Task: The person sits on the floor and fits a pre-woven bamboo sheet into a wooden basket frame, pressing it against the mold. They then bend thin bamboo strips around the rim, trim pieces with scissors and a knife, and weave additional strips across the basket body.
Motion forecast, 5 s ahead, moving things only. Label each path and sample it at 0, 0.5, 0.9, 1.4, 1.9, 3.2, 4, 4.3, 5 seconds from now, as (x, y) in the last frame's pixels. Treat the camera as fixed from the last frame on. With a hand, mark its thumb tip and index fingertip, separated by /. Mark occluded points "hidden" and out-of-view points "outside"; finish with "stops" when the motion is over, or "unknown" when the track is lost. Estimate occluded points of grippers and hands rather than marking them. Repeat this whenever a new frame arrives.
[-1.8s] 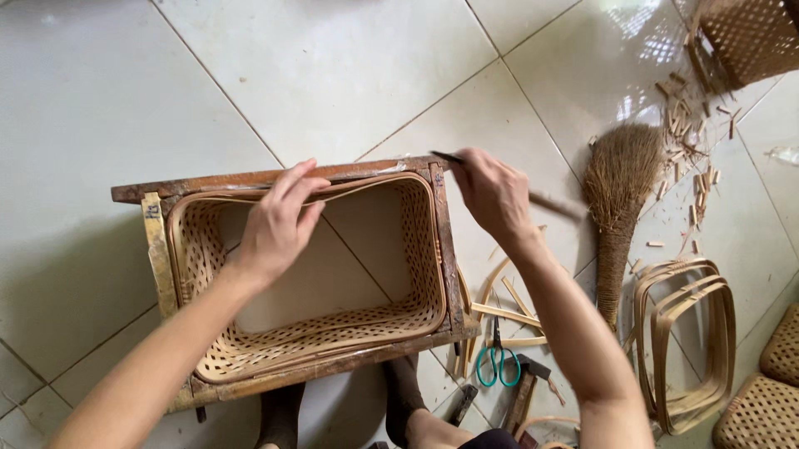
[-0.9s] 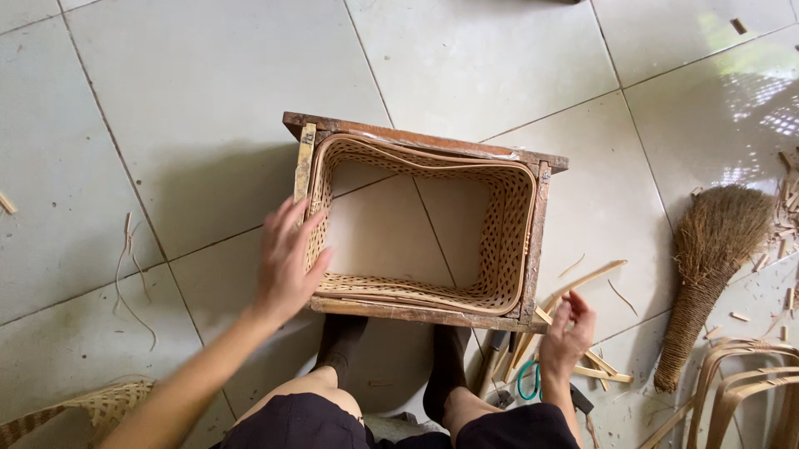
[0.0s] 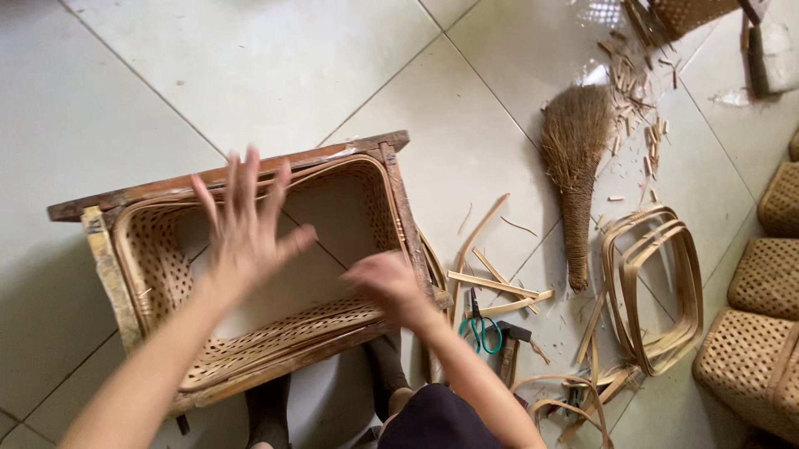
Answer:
wooden mold frame with woven basket: (256, 268) (276, 227) (223, 131) (222, 73) (258, 68) outside (274, 50) stops
long bamboo strip: (469, 243) (467, 216) (502, 176) (582, 55) outside outside outside outside outside
left hand: (320, 234)/(286, 161) (339, 315)/(368, 272) (248, 246)/(290, 217) (368, 153)/(336, 148) (361, 165)/(350, 155) outside outside outside outside
right hand: (360, 286)/(352, 281) (467, 185)/(485, 177) (516, 135)/(521, 132) (587, 36)/(576, 40) outside outside outside outside outside

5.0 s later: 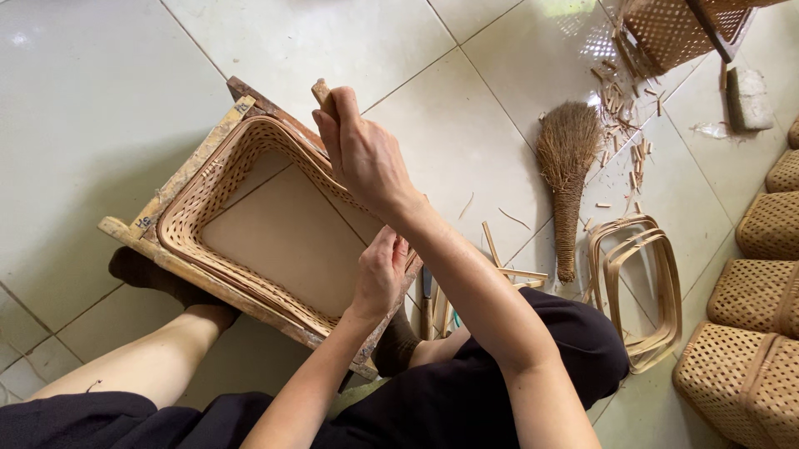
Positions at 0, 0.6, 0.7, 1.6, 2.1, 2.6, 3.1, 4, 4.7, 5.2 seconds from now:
wooden mold frame with woven basket: (275, 231) (275, 231) (275, 231) (295, 89) (333, 90) (334, 1) (334, 1) (307, 2) outside outside
long bamboo strip: (357, 162) (300, 101) (301, 89) (319, 2) (361, 43) (348, 30) (323, 12) outside stops
long bamboo strip: (441, 299) (441, 299) (441, 299) (441, 299) (441, 299) (441, 299) (441, 299) (414, 31) outside outside
left hand: (404, 235)/(404, 223) (353, 129)/(358, 135) (354, 121)/(357, 121) outside (360, 10)/(356, 12) outside outside (352, 79)/(353, 75) (371, 8)/outside (368, 53)/(369, 49)
right hand: (321, 113)/(334, 116) (269, 70)/(264, 60) (270, 55)/(267, 49) (329, 9)/outside (381, 40)/(382, 17) (365, 47)/(369, 63) (345, 37)/(347, 44) (408, 33)/(413, 34) outside outside

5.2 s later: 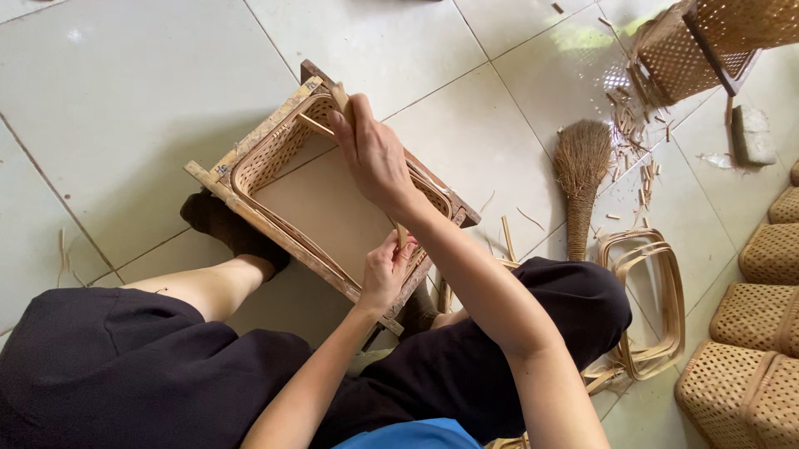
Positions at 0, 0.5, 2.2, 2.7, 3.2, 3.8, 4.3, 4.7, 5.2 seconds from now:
wooden mold frame with woven basket: (335, 200) (335, 200) (389, 204) (400, 224) (364, 261) (368, 254) (376, 255) (384, 257) (378, 260)
knife with wooden handle: (495, 266) (495, 266) (495, 266) (495, 266) (462, 348) (456, 327) (451, 317) (457, 322) (483, 352)
long bamboo strip: (372, 168) (361, 228) (431, 244) stops
left hand: (415, 239)/(416, 229) (407, 274)/(406, 264) outside (361, 297)/(382, 254) (360, 347)/(360, 312) (388, 312)/(382, 307) (396, 313)/(390, 309) (402, 317)/(396, 311) (397, 313)/(391, 315)
right hand: (336, 113)/(352, 124) (327, 189)/(339, 186) (438, 296)/(429, 274) (565, 289)/(563, 271) (455, 331)/(465, 321) (437, 321)/(428, 294) (440, 321)/(425, 312) (445, 327)/(432, 315) (449, 345)/(437, 314)

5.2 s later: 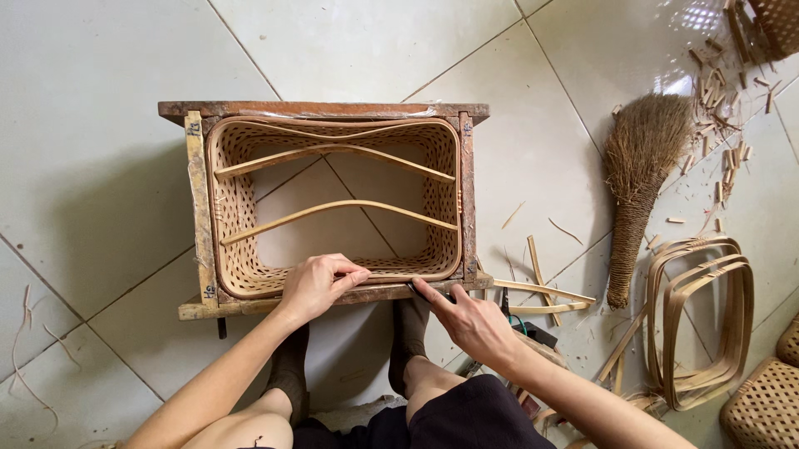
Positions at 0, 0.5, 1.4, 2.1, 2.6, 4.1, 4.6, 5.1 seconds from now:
wooden mold frame with woven basket: (335, 207) (330, 207) (373, 209) (386, 228) (400, 232) (382, 236) (365, 233) (354, 212)
knife with wooden handle: (481, 322) (484, 330) (504, 351) stops
short bamboo strip: (541, 279) (541, 279) (541, 279) (564, 240) (512, 234) (470, 247) (456, 210) (456, 210)
short bamboo strip: (543, 289) (543, 289) (543, 289) (543, 289) (543, 289) (543, 289) (543, 289) (552, 239)
left hand: (365, 275)/(361, 276) (362, 311)/(363, 277) (426, 305)/(424, 280) (439, 319)/(437, 295) (458, 224)/(451, 198) (429, 162)/(422, 159) (408, 230)/(407, 208) (366, 319)/(361, 292)
right hand: (436, 312)/(419, 275) (437, 317)/(419, 279) (553, 247)/(583, 231) (513, 148)/(498, 154) (478, 159)/(470, 166) (445, 179)/(450, 178) (482, 185)/(488, 167) (539, 228)/(542, 221)

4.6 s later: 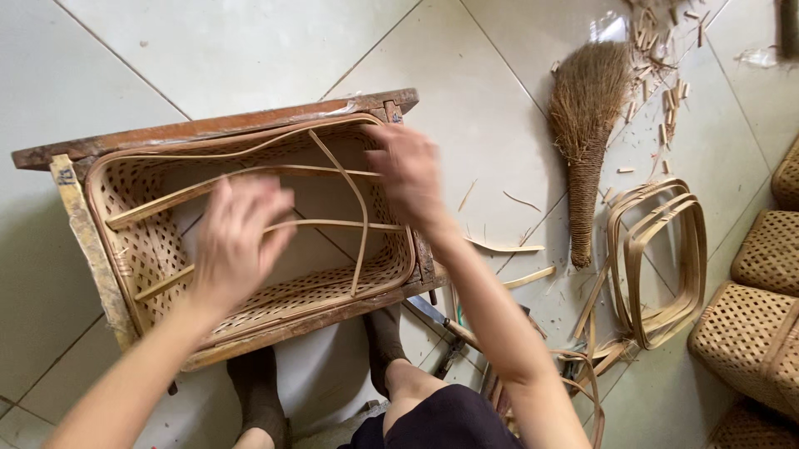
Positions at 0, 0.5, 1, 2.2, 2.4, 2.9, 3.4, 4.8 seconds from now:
wooden mold frame with woven basket: (250, 231) (247, 209) (213, 193) (260, 200) (260, 200) (260, 198) (259, 204) (236, 177)
short bamboo strip: (502, 247) (471, 195) (257, 186) (399, 290) (402, 287) (399, 293) (326, 212) (326, 182)
left hand: (300, 218)/(292, 194) (287, 319)/(271, 292) (262, 324)/(238, 296) (285, 297)/(284, 292) (285, 297)/(284, 290) (294, 325)/(283, 293) (289, 326)/(278, 299) (222, 77)/(205, 55)
right hand: (375, 153)/(377, 133) (458, 186)/(460, 178) (256, 55)/(243, 72) (333, 304)/(303, 294) (337, 302)/(307, 291) (341, 311)/(302, 289) (312, 91)/(295, 108) (263, 89)/(275, 77)

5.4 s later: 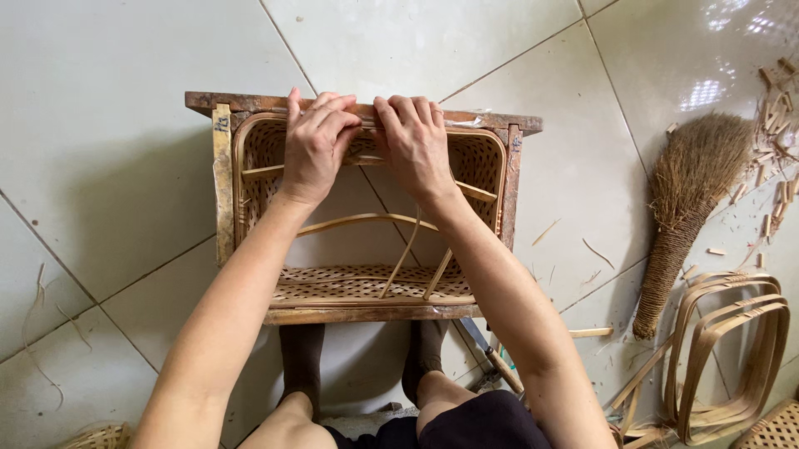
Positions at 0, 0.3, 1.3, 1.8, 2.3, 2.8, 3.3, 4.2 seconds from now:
wooden mold frame with woven basket: (368, 210) (335, 215) (291, 203) (321, 204) (324, 203) (309, 214) (285, 245) (364, 225)
short bamboo strip: hidden hidden (278, 235) (302, 229) (310, 227) (287, 242) (309, 306) (309, 306)
short bamboo strip: (587, 333) (587, 333) (587, 333) (587, 333) (587, 333) (587, 333) (543, 355) (371, 220)
left hand: (358, 126)/(357, 122) (335, 121)/(340, 116) (253, 330)/(234, 305) (304, 304)/(285, 265) (295, 113)/(291, 110) (288, 105)/(294, 107) (222, 142)/(227, 129) (278, 124)/(270, 119)
right hand: (377, 130)/(381, 98) (377, 137)/(382, 92) (387, 115)/(377, 108) (337, 135)/(338, 142) (336, 150)/(342, 146) (306, 161)/(318, 131) (522, 370)/(521, 357) (311, 134)/(302, 135)

